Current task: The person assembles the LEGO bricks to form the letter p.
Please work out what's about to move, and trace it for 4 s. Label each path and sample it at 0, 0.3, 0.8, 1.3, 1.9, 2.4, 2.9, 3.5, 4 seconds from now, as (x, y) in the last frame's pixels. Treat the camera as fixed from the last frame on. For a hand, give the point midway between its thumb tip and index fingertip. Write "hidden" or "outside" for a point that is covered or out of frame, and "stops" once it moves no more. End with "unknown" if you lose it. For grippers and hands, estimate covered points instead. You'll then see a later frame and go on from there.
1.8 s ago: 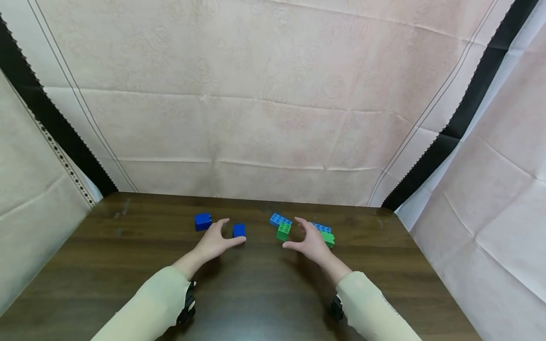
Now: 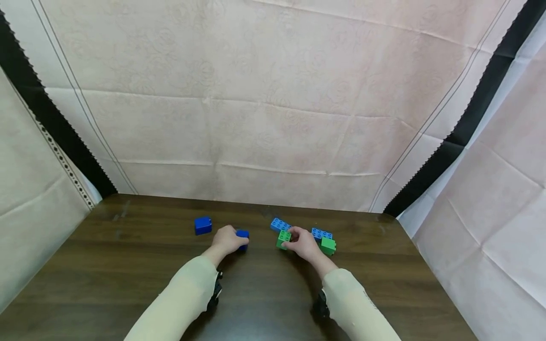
dark blue square brick: (243, 239) (243, 239) (243, 247) (247, 252) (255, 263) (256, 274) stops
left hand: (240, 239) (237, 242) (239, 246) (243, 253) (251, 262) (253, 273) stops

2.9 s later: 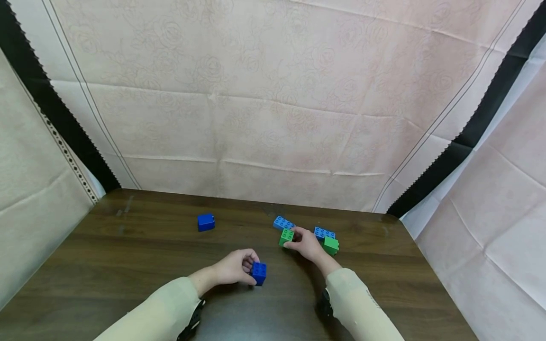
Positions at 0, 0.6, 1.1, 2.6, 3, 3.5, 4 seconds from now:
green square brick: (287, 238) (287, 238) (286, 238) (278, 248) (274, 251) (270, 257) (266, 263)
right hand: (284, 238) (284, 238) (285, 238) (276, 248) (272, 251) (267, 257) (263, 263)

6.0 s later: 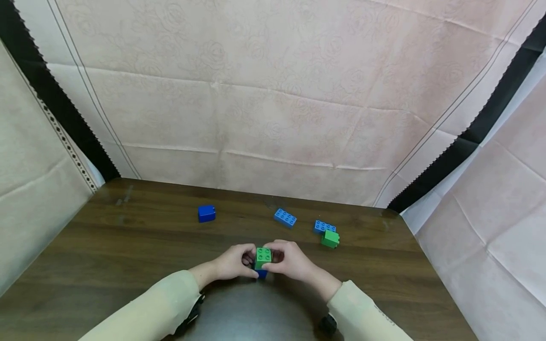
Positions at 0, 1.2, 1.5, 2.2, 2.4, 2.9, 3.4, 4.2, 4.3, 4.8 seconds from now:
right hand: (258, 260) (259, 261) (263, 262) (288, 224) (290, 219) (287, 218) (286, 221) stops

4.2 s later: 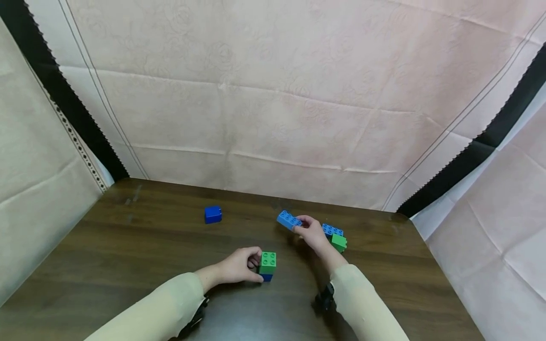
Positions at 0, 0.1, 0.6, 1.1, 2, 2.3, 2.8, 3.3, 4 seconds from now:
light blue long brick: (289, 221) (289, 222) (290, 223) (288, 227) (283, 244) (282, 248) (276, 252) stops
right hand: (292, 223) (292, 224) (293, 225) (292, 229) (284, 243) (283, 247) (276, 251) stops

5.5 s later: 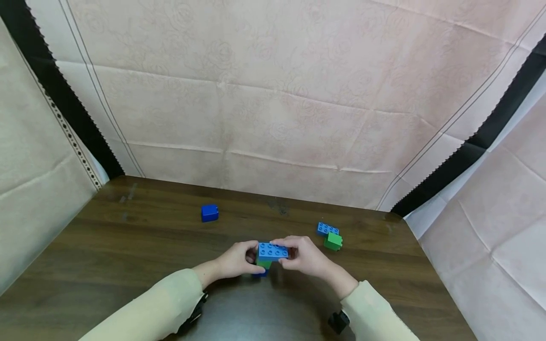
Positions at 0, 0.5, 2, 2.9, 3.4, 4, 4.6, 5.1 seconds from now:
right hand: (271, 253) (271, 253) (332, 235) (335, 242) (337, 243) (336, 238) (331, 233) (325, 232)

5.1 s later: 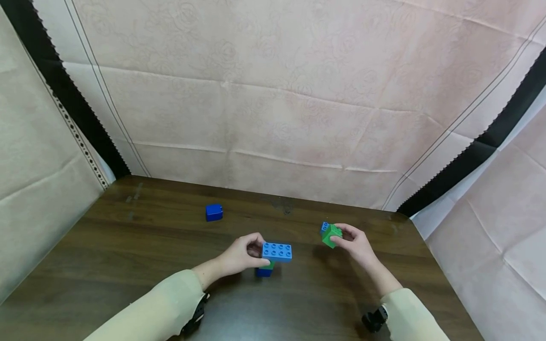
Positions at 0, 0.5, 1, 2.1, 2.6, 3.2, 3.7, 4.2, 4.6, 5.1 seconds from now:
green square brick: (332, 236) (322, 234) (312, 233) (282, 237) (275, 242) stops
right hand: (330, 232) (320, 232) (309, 230) (278, 235) (271, 241) (269, 241) (268, 241) stops

